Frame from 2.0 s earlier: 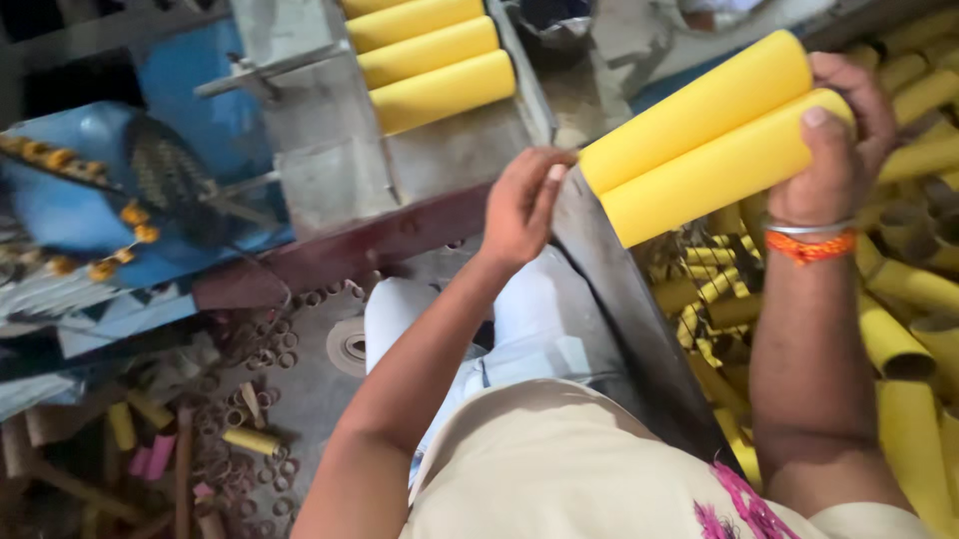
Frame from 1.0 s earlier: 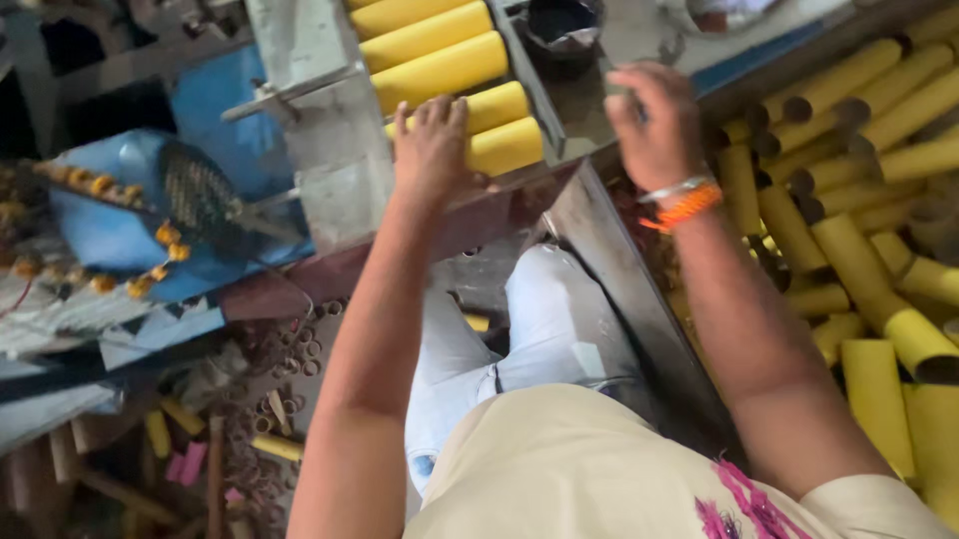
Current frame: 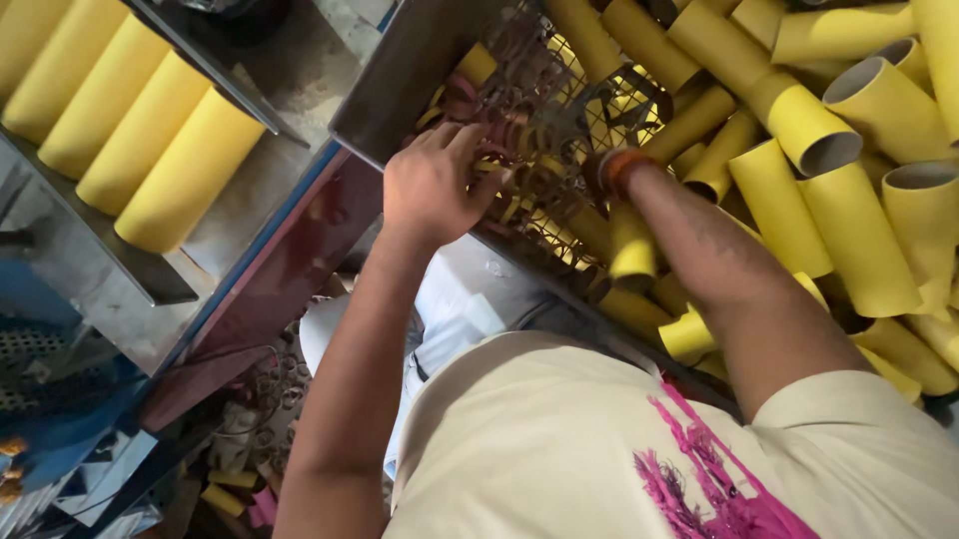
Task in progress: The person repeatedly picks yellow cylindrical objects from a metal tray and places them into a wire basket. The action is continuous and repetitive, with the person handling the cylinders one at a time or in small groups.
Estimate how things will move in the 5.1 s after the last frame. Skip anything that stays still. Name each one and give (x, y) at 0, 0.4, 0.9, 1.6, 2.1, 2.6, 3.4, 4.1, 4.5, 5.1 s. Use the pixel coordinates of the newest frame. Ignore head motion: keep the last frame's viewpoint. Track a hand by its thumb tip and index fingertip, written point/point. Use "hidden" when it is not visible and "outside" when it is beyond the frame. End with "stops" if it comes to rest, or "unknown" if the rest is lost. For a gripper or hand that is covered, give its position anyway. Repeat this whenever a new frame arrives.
pair of yellow cardboard tubes: hidden hidden (557, 54) (159, 186) (123, 175) stops
pair of yellow cardboard tubes: hidden hidden hidden hidden hidden hidden (634, 214) (262, 172) (212, 191) (195, 198)
left hand: (505, 176)/(483, 129) (502, 167)/(486, 139) (468, 186)/(416, 112) (283, 202)/(105, 117) (320, 190)/(205, 117) (522, 221)/(500, 163) (522, 193)/(498, 135) (85, 269)/(37, 244) (75, 241)/(38, 184) (266, 224)/(155, 161)
right hand: (603, 196)/(593, 189) (591, 215)/(571, 199) outside (181, 103)/(156, 82) (554, 136)/(542, 116) (659, 180)/(667, 169) (667, 172)/(642, 163) (335, 105)/(300, 59) (274, 127)/(223, 91) (449, 84)/(432, 59)

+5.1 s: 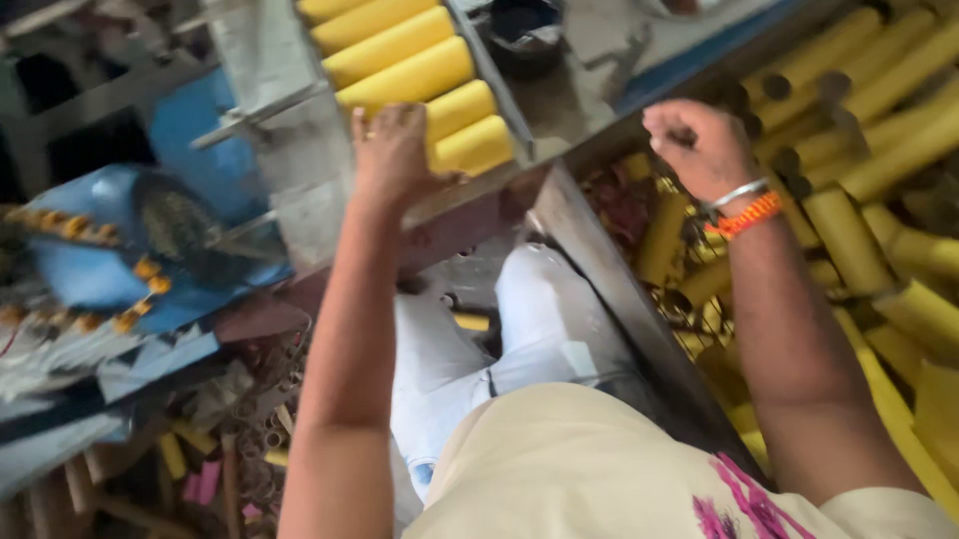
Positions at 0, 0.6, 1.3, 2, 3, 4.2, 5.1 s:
pair of yellow cardboard tubes: (437, 136) (405, 96) stops
pair of yellow cardboard tubes: hidden hidden (654, 267) (712, 96) (389, 97) stops
pair of yellow cardboard tubes: hidden hidden hidden hidden hidden (736, 223) (654, 105)
left hand: (465, 181)/(418, 100) (661, 253)/(664, 203) (662, 248)/(657, 214) (577, 265)/(580, 240) (607, 207)/(599, 133) (664, 272)/(660, 231) (534, 200)/(514, 171)
right hand: (657, 141)/(654, 120) (679, 291)/(701, 259) (659, 244)/(649, 226) (840, 81)/(843, 65) (691, 283)/(682, 264) (747, 248)/(760, 245) (746, 92)/(788, 54)

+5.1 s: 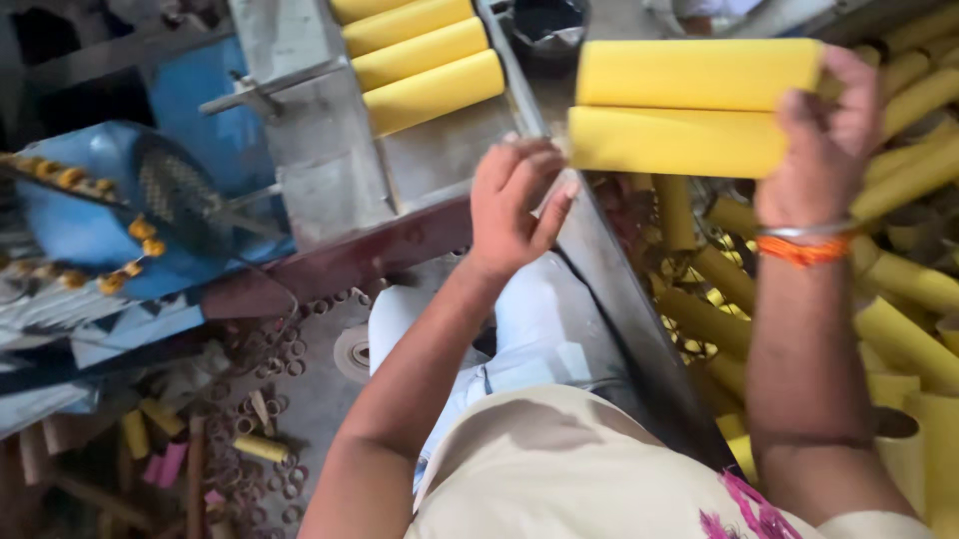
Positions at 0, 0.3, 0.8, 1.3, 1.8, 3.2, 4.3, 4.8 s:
pair of yellow cardboard tubes: (692, 108) (442, 119) (437, 92) stops
pair of yellow cardboard tubes: hidden hidden hidden hidden (742, 230) (579, 103) (408, 67) (408, 67)
left hand: (577, 186)/(562, 155) (491, 172)/(450, 53) (537, 169)/(523, 83) (678, 267)/(675, 226) (687, 257)/(679, 223) (519, 163)/(453, 38) (565, 174)/(551, 86) (680, 265)/(683, 215)
right hand: (783, 101)/(826, 69) (498, 82)/(498, 63) (730, 256)/(735, 247) (682, 287)/(698, 239) (792, 230)/(802, 227) (691, 31)/(672, 15) (739, 222)/(744, 215) (655, 327)/(661, 281)

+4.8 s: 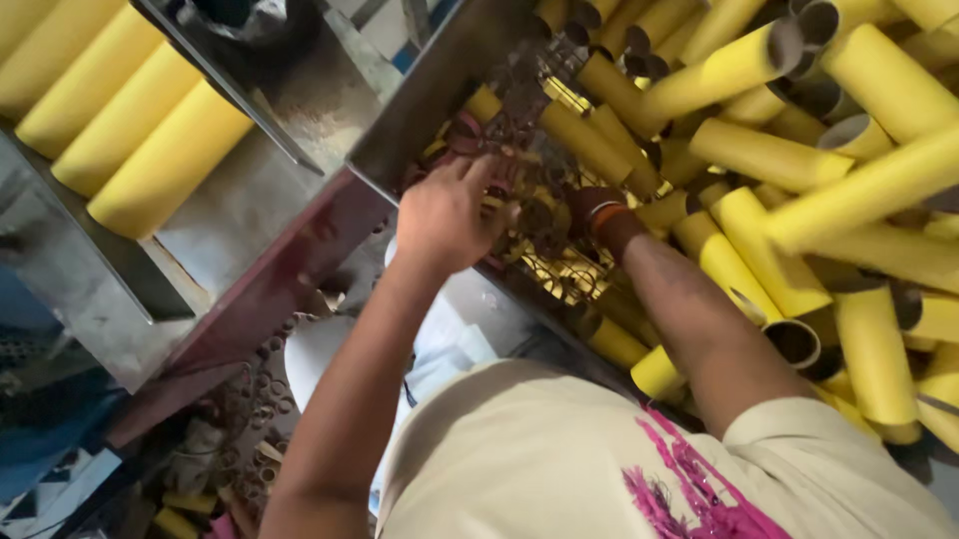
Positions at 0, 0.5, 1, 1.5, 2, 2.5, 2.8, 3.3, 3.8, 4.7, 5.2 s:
pair of yellow cardboard tubes: hidden hidden (572, 182) (305, 108) (221, 197) (162, 160) stops
pair of yellow cardboard tubes: hidden hidden hidden hidden hidden hidden hidden (603, 184) (603, 200) (213, 198) (165, 175)
left hand: (516, 212)/(495, 158) (511, 210)/(492, 171) (515, 204)/(492, 160) (257, 220)/(100, 139) (283, 240)/(176, 160) (523, 226)/(505, 147) (519, 228)/(503, 176) (518, 216)/(499, 177) (518, 218)/(505, 173) (279, 256)/(164, 175) (527, 219)/(507, 160)
right hand: (574, 239)/(564, 189) (564, 153)/(552, 100) (552, 163)/(542, 115) (362, 56)/outside (346, 124)/(333, 82) (616, 152)/(635, 120) (630, 119)/(641, 78) (611, 115)/(627, 100) (622, 156)/(621, 134) (382, 109)/(380, 86) (592, 174)/(613, 141)

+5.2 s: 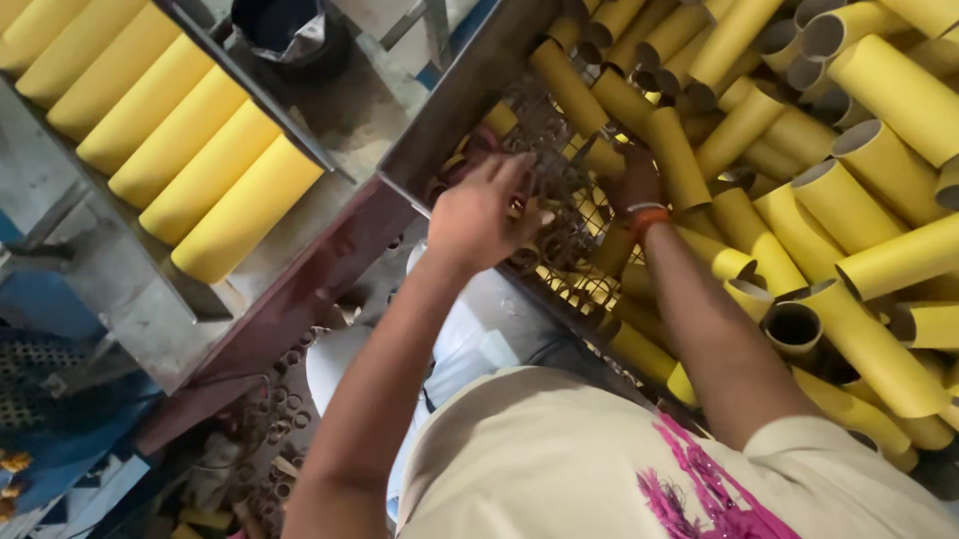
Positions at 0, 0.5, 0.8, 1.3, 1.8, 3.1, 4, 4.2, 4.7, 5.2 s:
pair of yellow cardboard tubes: hidden hidden (571, 101) (606, 101) (274, 146) (162, 152) stops
pair of yellow cardboard tubes: hidden hidden hidden hidden hidden hidden (512, 31) (375, 48) (276, 153) (236, 182)
left hand: (541, 213)/(524, 157) (547, 214)/(526, 174) (553, 210)/(534, 174) (534, 218)/(517, 180) (354, 204)/(205, 120) (520, 218)/(501, 175) (375, 243)/(339, 209) (226, 233)/(177, 210) (280, 229)/(128, 164) (264, 232)/(173, 180)
right hand: (598, 180)/(619, 149) (616, 112)/(628, 96) (600, 111)/(599, 114) (659, 87)/(672, 37) (317, 129)/(292, 54) (543, 238)/(520, 194) outside (438, 5)/outside (322, 100)/(289, 93) (501, 85)/(492, 78)

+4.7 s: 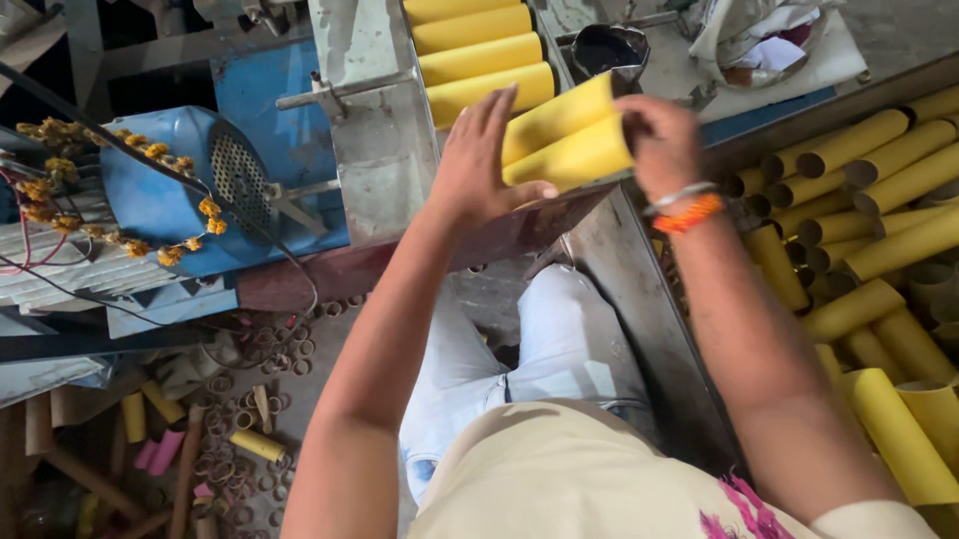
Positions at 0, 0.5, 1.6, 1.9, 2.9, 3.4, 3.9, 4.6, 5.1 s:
pair of yellow cardboard tubes: (557, 141) (499, 144) (483, 92) (483, 92) (483, 92) (483, 92) (483, 92) hidden hidden
pair of yellow cardboard tubes: hidden hidden (697, 365) (706, 348) (520, 132) (521, 147) (495, 111) stops
pair of yellow cardboard tubes: hidden hidden hidden hidden hidden hidden (734, 363) (705, 382) (791, 251)
left hand: (551, 191)/(503, 89) (507, 188)/(483, 116) (716, 279)/(711, 253) (714, 269)/(716, 237) (537, 179)/(495, 83) (554, 191)/(533, 117) (712, 293)/(713, 259) (698, 282)/(688, 262) (682, 298)/(676, 286)
right hand: (627, 126)/(614, 109) (736, 190)/(731, 182) (715, 305)/(714, 282) (716, 286)/(710, 280) (571, 99)/(573, 76) (750, 248)/(752, 239) (665, 329)/(668, 331) (657, 351)/(656, 334) (850, 240)/(860, 233)

